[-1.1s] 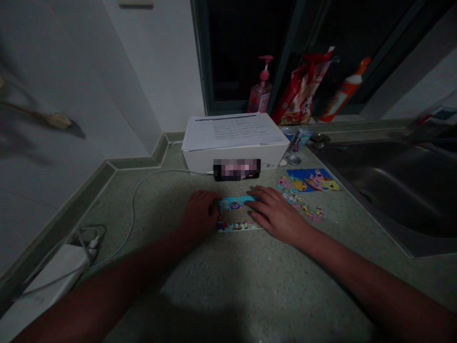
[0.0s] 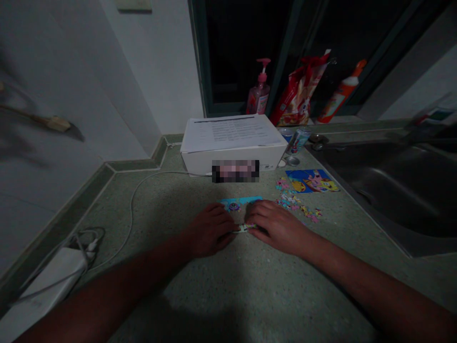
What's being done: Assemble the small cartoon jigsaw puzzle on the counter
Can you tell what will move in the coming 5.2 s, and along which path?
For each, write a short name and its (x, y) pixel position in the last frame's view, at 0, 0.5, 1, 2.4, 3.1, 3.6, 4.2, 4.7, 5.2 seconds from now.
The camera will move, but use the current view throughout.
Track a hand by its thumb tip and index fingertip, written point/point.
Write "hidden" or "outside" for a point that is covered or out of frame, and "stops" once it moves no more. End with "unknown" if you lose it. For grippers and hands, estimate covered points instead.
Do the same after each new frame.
small turquoise jigsaw piece: hidden hidden hidden hidden hidden hidden hidden (295, 193) (271, 202)
left hand: (234, 233)/(237, 232) (232, 231)/(238, 235) (219, 209)/(224, 210) (212, 200)/(215, 199) (212, 199)/(215, 199) (213, 200)/(215, 199) (212, 200)/(215, 199) (213, 200)/(216, 199) (214, 204)/(220, 202)
right hand: (249, 229)/(247, 229) (249, 229)/(247, 228) (261, 212)/(256, 212) (304, 218)/(298, 220) (307, 225)/(301, 226) (316, 204)/(314, 212) (297, 191)/(290, 189) (296, 197)/(294, 198) (276, 203)/(275, 204)

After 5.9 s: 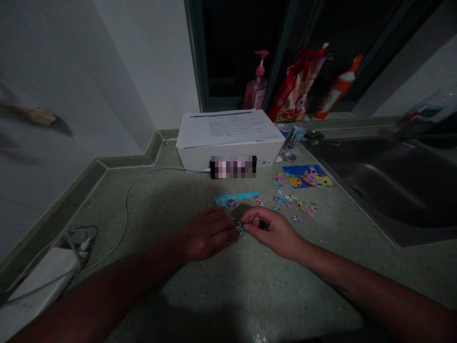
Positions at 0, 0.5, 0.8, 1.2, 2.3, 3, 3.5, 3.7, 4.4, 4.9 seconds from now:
small turquoise jigsaw piece: (240, 229) (240, 229) (240, 230) (238, 235) (239, 232) (240, 227) (239, 227) (239, 226) (229, 207) (223, 208)
left hand: (234, 236)/(237, 238) (235, 236)/(235, 236) (234, 237)/(236, 238) (234, 249)/(236, 249) (233, 245)/(238, 246) (232, 233)/(237, 233) (232, 232)/(237, 230) (233, 231)/(236, 229) (206, 194)/(210, 191) (208, 198)/(217, 195)
right hand: (243, 226)/(242, 225) (242, 227)/(241, 226) (244, 229)/(241, 228) (241, 236)/(243, 237) (246, 237)/(239, 230) (245, 232)/(240, 226) (245, 232)/(237, 224) (245, 230)/(237, 224) (236, 214)/(231, 209) (229, 211)/(224, 208)

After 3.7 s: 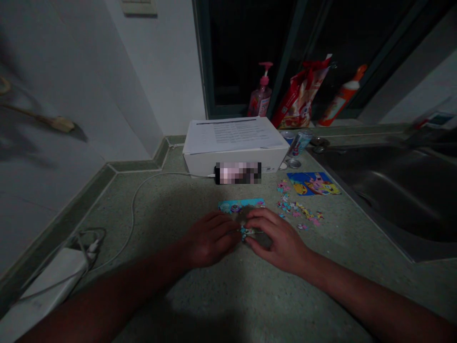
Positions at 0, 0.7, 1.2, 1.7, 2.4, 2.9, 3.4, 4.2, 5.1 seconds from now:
small turquoise jigsaw piece: (243, 233) (233, 214) (227, 215) stops
left hand: (237, 239)/(240, 237) (211, 200)/(215, 197) (212, 204)/(222, 200) (214, 205)/(220, 203) (214, 206)/(219, 203) (214, 206)/(220, 202) (216, 208)/(226, 208) (218, 209)/(226, 210) (209, 196)/(214, 196)
right hand: (249, 238)/(242, 231) (241, 221)/(235, 216) (233, 218)/(228, 214) (232, 218)/(228, 215) (229, 219)/(223, 211) (228, 218)/(225, 214) (229, 217)/(224, 215) (229, 217)/(224, 216) (266, 194)/(259, 190)

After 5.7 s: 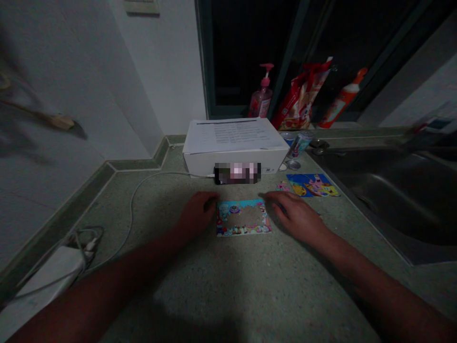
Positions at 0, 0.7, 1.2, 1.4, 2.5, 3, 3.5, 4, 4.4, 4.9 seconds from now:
left hand: (211, 204)/(221, 198) (211, 206)/(220, 201) (213, 205)/(223, 203) (213, 206)/(222, 203) (212, 205)/(219, 202) (212, 205)/(218, 202) (211, 204)/(218, 201) (212, 203)/(219, 202) (212, 206)/(218, 202) (223, 216)/(227, 200)
right hand: (274, 204)/(261, 198) (272, 205)/(259, 200) (271, 205)/(257, 201) (271, 205)/(258, 202) (296, 192)/(287, 190) (295, 194)/(288, 193) (288, 197)/(280, 196) (291, 195)/(283, 192) (287, 198)/(280, 198) (287, 199)/(280, 198)

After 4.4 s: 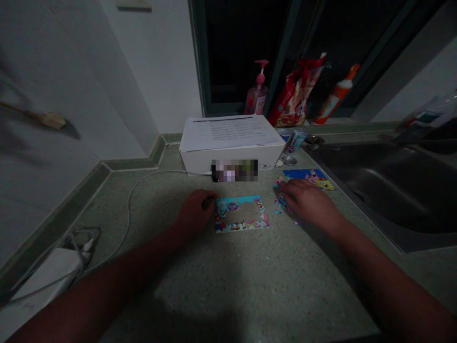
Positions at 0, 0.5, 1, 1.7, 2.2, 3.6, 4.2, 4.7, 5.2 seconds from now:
small multicolored jigsaw piece: hidden hidden hidden hidden hidden (277, 196) (282, 193) (286, 192) (286, 190)
left hand: (210, 203)/(216, 199) (221, 212)/(225, 197) (221, 211)/(223, 195) (207, 195)/(212, 193) (208, 196)/(212, 193) stops
right hand: (284, 193)/(277, 193) (283, 194)/(277, 194) (285, 192)/(279, 191) (297, 186)/(290, 186) (289, 195)/(283, 201) (280, 197)/(277, 197) (284, 192)/(282, 193) (289, 195)/(285, 194) (289, 196)/(284, 194)

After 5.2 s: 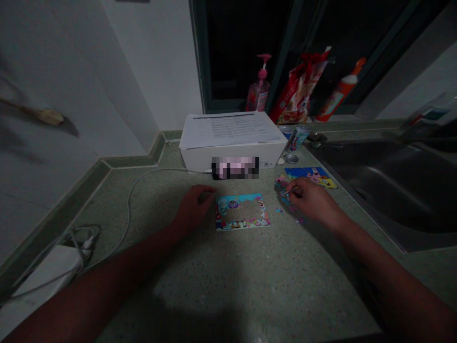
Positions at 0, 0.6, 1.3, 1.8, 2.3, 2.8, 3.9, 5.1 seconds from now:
small multicolored jigsaw piece: (287, 189) (280, 182) (279, 182) (279, 183) (253, 207) (239, 224) (244, 215) hidden
left hand: (209, 196)/(215, 193) (210, 197)/(215, 194) (210, 197)/(215, 193) (209, 197)/(214, 194) (228, 213)/(231, 213) (240, 237)/(236, 230) (215, 202)/(219, 203) (233, 227)/(236, 227)
right hand: (290, 195)/(285, 193) (285, 188)/(277, 185) (284, 188)/(277, 183) (282, 187)/(276, 187) (255, 208)/(250, 210) (244, 226)/(240, 230) (248, 218)/(242, 222) (241, 233)/(234, 233)

